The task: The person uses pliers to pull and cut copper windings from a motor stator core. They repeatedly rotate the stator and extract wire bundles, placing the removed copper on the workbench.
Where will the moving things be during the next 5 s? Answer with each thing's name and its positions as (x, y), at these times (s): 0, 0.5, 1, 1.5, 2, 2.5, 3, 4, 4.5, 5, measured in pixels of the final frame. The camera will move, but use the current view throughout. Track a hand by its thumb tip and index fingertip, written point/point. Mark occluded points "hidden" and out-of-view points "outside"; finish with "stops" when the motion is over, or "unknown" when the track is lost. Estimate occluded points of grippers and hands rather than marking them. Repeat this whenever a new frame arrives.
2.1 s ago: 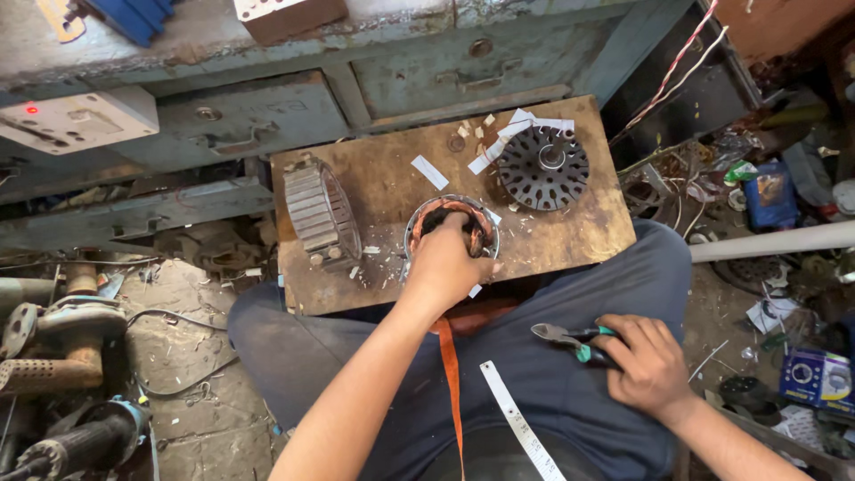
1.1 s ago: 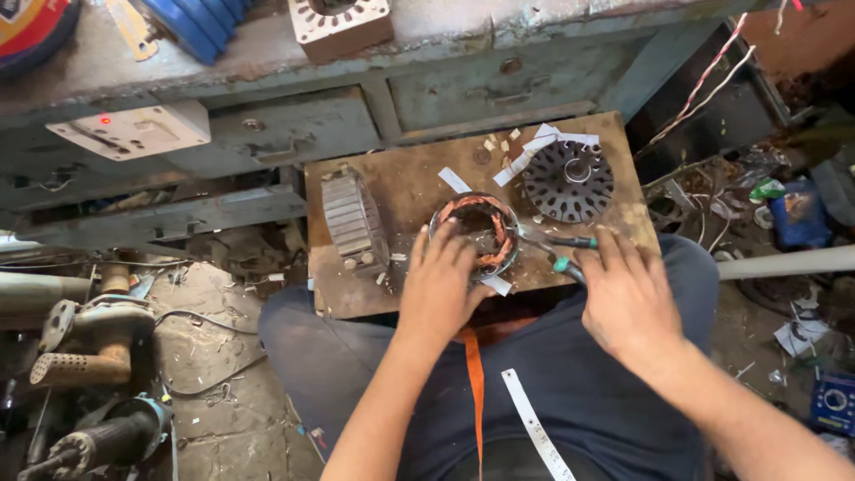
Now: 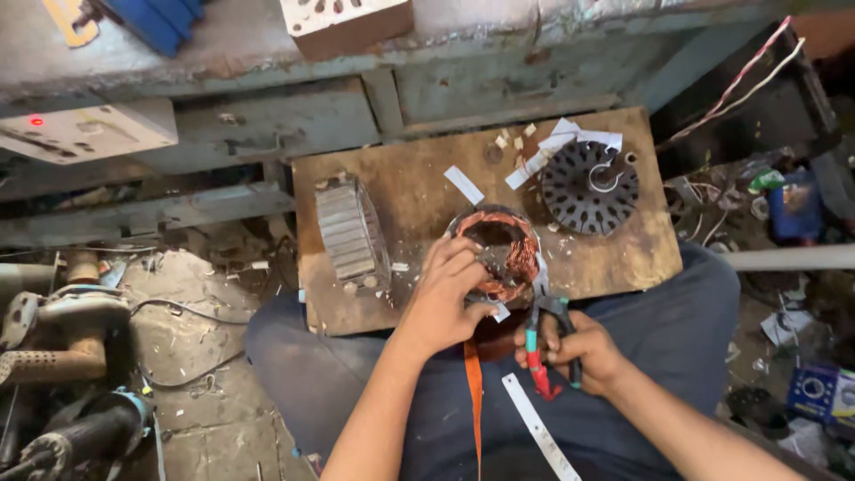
cutting pliers with red and green handles: (545, 329) (548, 291) (529, 330) (585, 343) (583, 417) (598, 416) stops
left hand: (494, 315)/(484, 282) (494, 312)/(481, 282) (489, 311)/(476, 281) (532, 306)/(493, 234) (523, 253)/(507, 256) (518, 233)/(502, 255) (538, 260)/(500, 227) (526, 239)/(510, 209) (506, 219)/(470, 193) (538, 284)/(521, 261)
right hand: (560, 355)/(552, 341) (578, 316)/(587, 291) (540, 357)/(534, 341) (609, 382)/(578, 328) (586, 411)/(586, 370) (494, 289)/(539, 221) (497, 282)/(540, 221) (480, 293)/(540, 219) (494, 301)/(556, 226) (605, 463)/(615, 424)

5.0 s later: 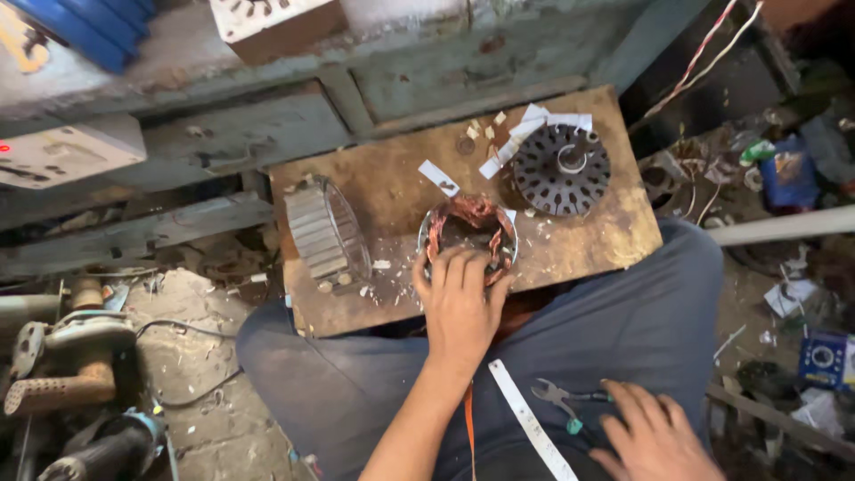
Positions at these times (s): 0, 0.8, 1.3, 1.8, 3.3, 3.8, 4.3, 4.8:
round stator with copper windings: (468, 240) (460, 252) (453, 254) (459, 254) (461, 250) (464, 251) (467, 251) (492, 255)
cutting pliers with red and green handles: (578, 408) (562, 313) (531, 273) (526, 284) (485, 329) (518, 296) (530, 331) (540, 323)
left hand: (507, 278)/(488, 258) (473, 256)/(473, 241) (432, 252)/(440, 223) (434, 257)/(444, 256) (434, 244)/(444, 241) (437, 244)/(447, 241) (437, 247)/(450, 248) (455, 253)/(463, 241)
right hand: (601, 455)/(608, 416) (599, 351)/(569, 315) (599, 292)/(584, 278) (567, 300)/(558, 296) (505, 364)/(508, 348) (563, 320)/(556, 300) (542, 357)/(545, 337) (559, 355)/(533, 325)

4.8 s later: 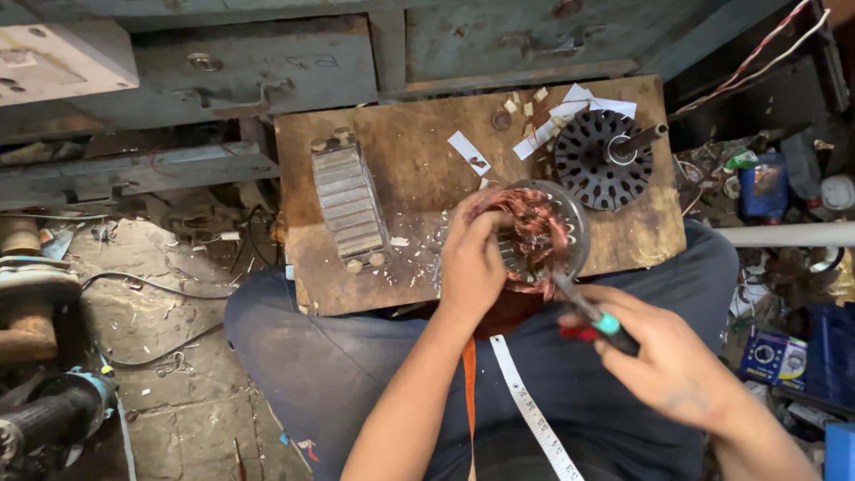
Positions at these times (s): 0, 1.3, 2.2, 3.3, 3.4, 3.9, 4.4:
round stator with copper windings: (534, 237) (558, 256) (523, 265) (515, 262) (510, 262) stops
cutting pliers with red and green handles: (598, 318) (603, 308) (564, 328) (608, 375) (605, 390) (591, 394) (591, 394)
small copper wire clump: hidden hidden (577, 294) (566, 307) (566, 307) (534, 284) (613, 278)
left hand: (491, 230)/(505, 218) (533, 233)/(547, 217) (513, 266)/(509, 263) (510, 258)/(498, 254) (511, 254)/(500, 250) (505, 262)/(525, 216) (498, 274)/(523, 204)
right hand: (603, 349)/(573, 315) (615, 333)/(587, 313) (591, 356)/(571, 344) (639, 411)/(609, 363) (625, 424)/(607, 375) (511, 290)/(544, 210) (574, 281)/(585, 252)

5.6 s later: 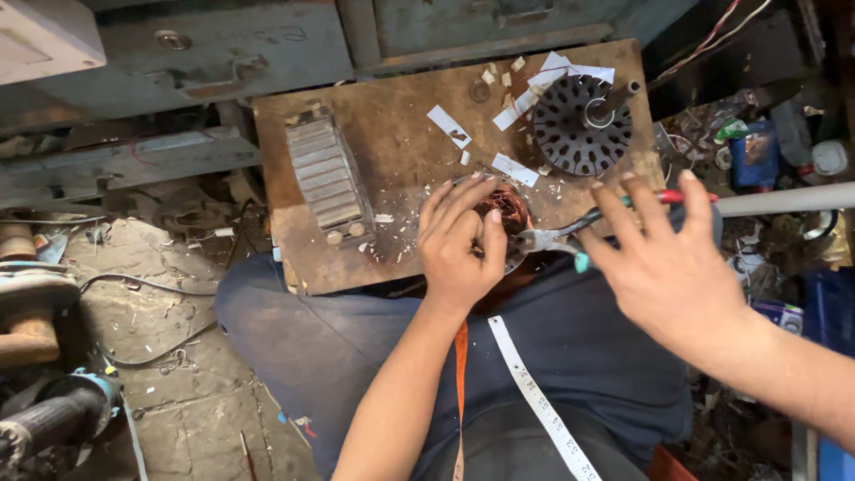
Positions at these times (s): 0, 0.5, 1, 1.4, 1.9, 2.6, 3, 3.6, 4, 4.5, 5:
round stator with copper windings: (486, 224) (483, 222) (496, 222) (490, 217) (486, 219) (479, 219) (475, 217) (481, 210) stops
cutting pliers with red and green handles: (578, 240) (556, 243) (530, 283) (658, 299) (601, 207) (558, 254) (566, 260) (560, 286) (578, 239) (558, 261) (671, 239)
copper wire bundle: hidden hidden (532, 230) (621, 234) hidden hidden hidden hidden hidden hidden hidden
copper wire bundle: hidden hidden hidden hidden hidden (548, 199) (547, 214) (553, 238) (560, 202) (542, 202) (719, 148)
left hand: (492, 211)/(478, 239) (498, 205)/(486, 211) (475, 203)/(459, 160) (480, 206)/(469, 165) (505, 251)/(505, 176) (502, 251)/(514, 211) (483, 208)/(468, 175) (483, 210)/(482, 180) (507, 213)/(512, 191) (501, 215)/(502, 184) (506, 216)/(497, 183)
right hand: (617, 261)/(598, 224) (598, 259)/(588, 238) (534, 314)/(545, 303) (647, 328)/(637, 323) (622, 247)/(625, 209) (578, 276)/(595, 232) (581, 293)/(556, 281) (573, 313)/(564, 312) (613, 272)/(604, 232) (571, 294)/(559, 284) (663, 272)/(645, 261)

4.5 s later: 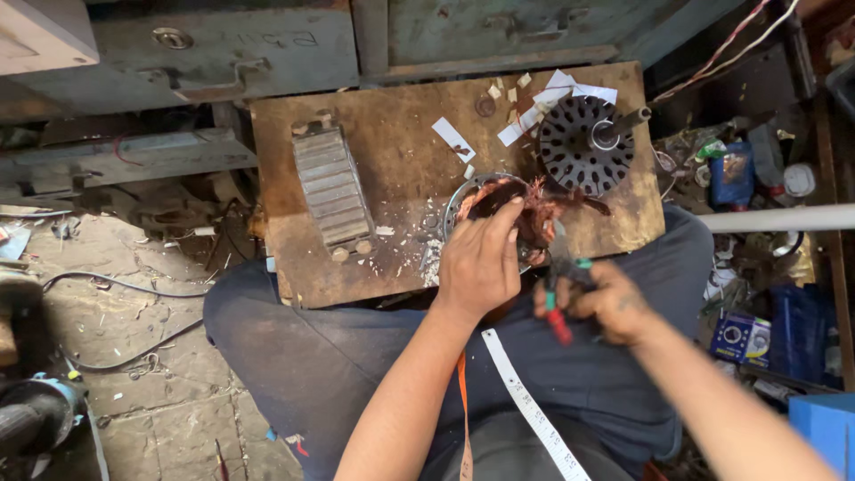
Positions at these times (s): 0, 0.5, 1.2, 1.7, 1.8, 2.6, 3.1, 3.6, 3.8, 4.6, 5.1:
cutting pliers with red and green handles: (564, 278) (680, 263) (635, 247) (584, 247) (570, 242) (560, 272) (577, 285) (571, 271) (585, 283) (649, 226) (662, 275)
copper wire bundle: (548, 218) (734, 176) hidden hidden hidden hidden hidden hidden hidden hidden hidden
large tangled copper wire bundle: hidden hidden hidden hidden hidden (562, 200) (578, 207) (555, 205) (575, 213) (578, 189) (569, 197)
left hand: (511, 231)/(514, 201) (516, 232)/(511, 200) (531, 239)/(516, 223) (519, 208)/(511, 195) (521, 205)/(517, 191) (501, 213)/(509, 165) (484, 213)/(474, 166) (480, 219)/(496, 176) (479, 219)/(497, 178) (443, 218)/(443, 188) (456, 218)/(448, 186)
right hand: (572, 310)/(561, 300) (669, 294)/(651, 282) (666, 300)/(671, 250) (618, 259)/(623, 228) (601, 256)/(611, 224) (567, 302)/(566, 299) (588, 310)/(569, 303) (602, 290)/(605, 273) (599, 321)/(582, 317) (687, 255)/(694, 227) (691, 320)/(689, 270)

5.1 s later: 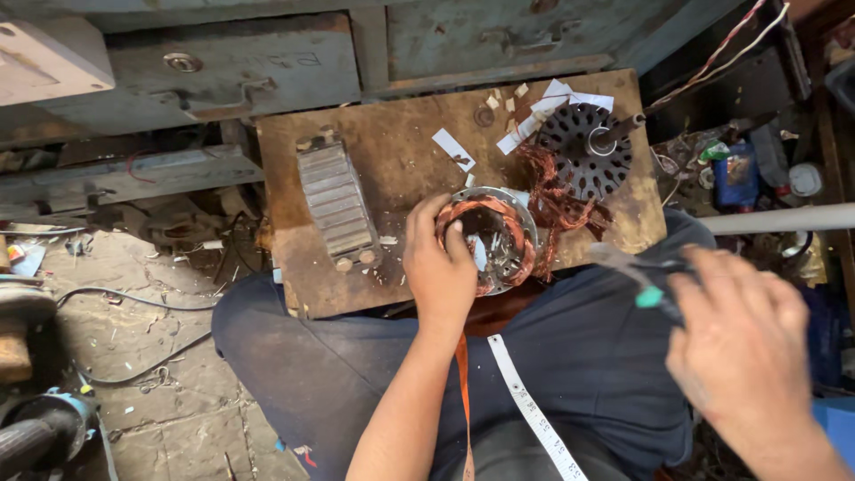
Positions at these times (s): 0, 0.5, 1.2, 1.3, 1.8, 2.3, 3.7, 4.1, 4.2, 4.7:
round stator with copper windings: (486, 240) (486, 238) (481, 226) (482, 233) (497, 244) (502, 234) (503, 233) (499, 238) (506, 242) (498, 242)
cutting pliers with red and green handles: (649, 278) (586, 253) (572, 351) (575, 361) (575, 361) (575, 361) hidden hidden hidden hidden
left hand: (452, 228)/(444, 197) (449, 225)/(446, 195) (496, 230)/(509, 187) (535, 254)/(555, 210) (581, 276)/(562, 245) (573, 265)/(561, 236) (551, 237)/(489, 184) (527, 234)/(500, 178) (529, 236)/(510, 179) (565, 250)/(543, 228)
right hand: (680, 321)/(676, 273) (627, 280)/(624, 238) (610, 376)/(579, 331) (598, 390)/(581, 353) (578, 339)/(576, 329) (591, 324)/(573, 321) unknown

